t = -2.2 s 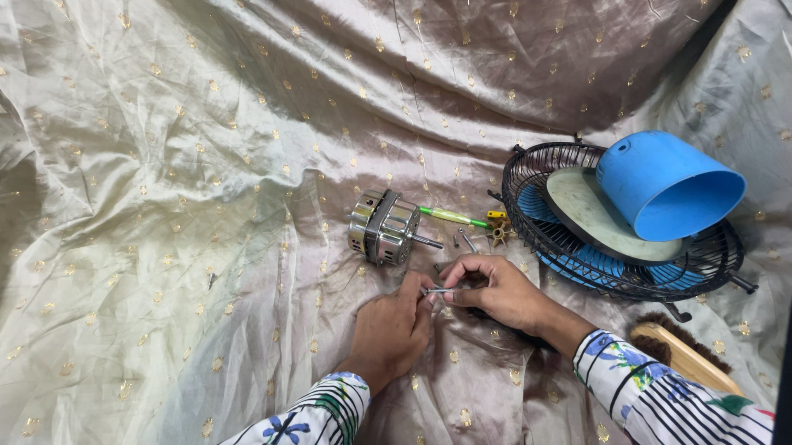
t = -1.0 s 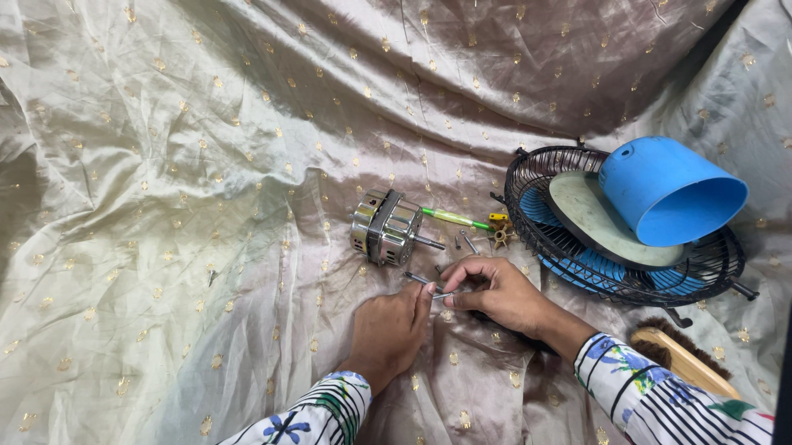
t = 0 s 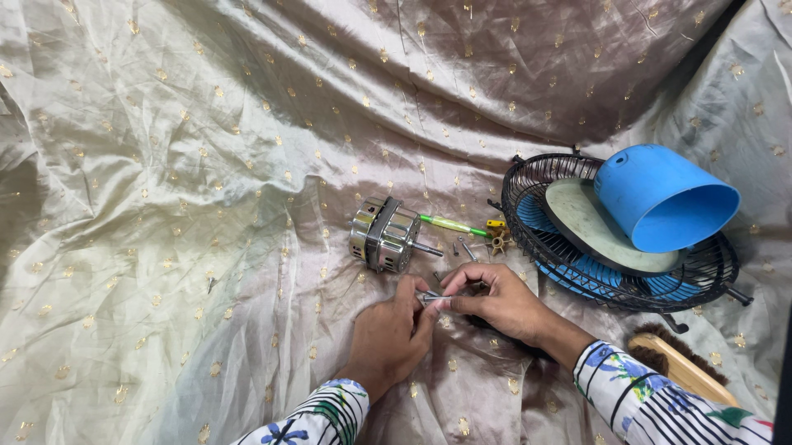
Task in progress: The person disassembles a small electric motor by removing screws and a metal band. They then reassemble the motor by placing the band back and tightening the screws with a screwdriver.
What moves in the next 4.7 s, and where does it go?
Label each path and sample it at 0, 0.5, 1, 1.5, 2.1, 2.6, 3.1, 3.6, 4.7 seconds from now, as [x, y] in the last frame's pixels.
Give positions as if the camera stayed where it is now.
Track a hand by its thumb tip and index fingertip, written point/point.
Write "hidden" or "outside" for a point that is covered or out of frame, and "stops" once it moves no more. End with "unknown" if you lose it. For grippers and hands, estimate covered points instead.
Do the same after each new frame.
small silver electric motor: [385, 235] [385, 235] [385, 235] [385, 235] [385, 235] [385, 235] [385, 235] [387, 235] [387, 215]
long silver bolt: [438, 298] [440, 302] [439, 300] [441, 302] [442, 297] [431, 292] [436, 277] [436, 245] [419, 201]
left hand: [434, 306]/[422, 290] [427, 296]/[417, 304] [430, 307]/[425, 295] [427, 294]/[420, 308] [427, 299]/[422, 293] [415, 289]/[412, 289] [403, 269]/[404, 273] [381, 222]/[382, 224] [340, 202]/[351, 216]
right hand: [445, 307]/[449, 305] [446, 312]/[447, 305] [448, 311]/[450, 305] [447, 312]/[448, 306] [446, 308]/[449, 303] [439, 307]/[442, 299] [443, 288]/[448, 282] [452, 240]/[446, 239] [428, 208]/[427, 206]

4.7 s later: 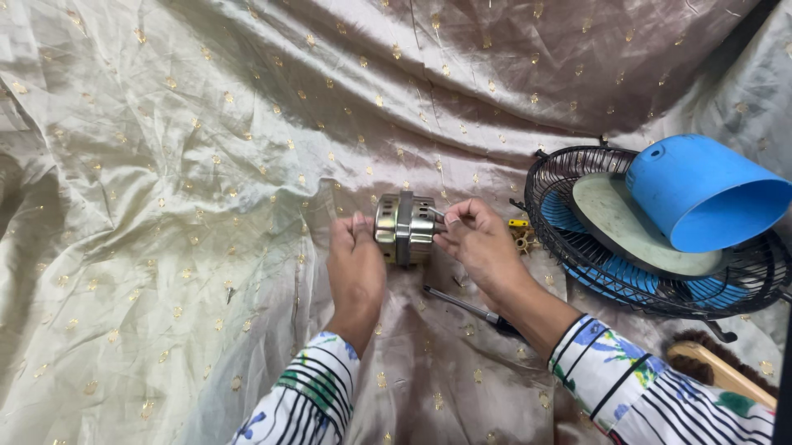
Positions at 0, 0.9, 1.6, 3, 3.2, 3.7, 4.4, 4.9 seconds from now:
long silver bolt: [437, 214] [430, 234] [420, 239] stops
left hand: [357, 217]/[369, 231] [389, 240]/[386, 226] [396, 243]/[390, 232] stops
right hand: [447, 220]/[446, 219] [443, 241]/[441, 237] [435, 241]/[434, 230] stops

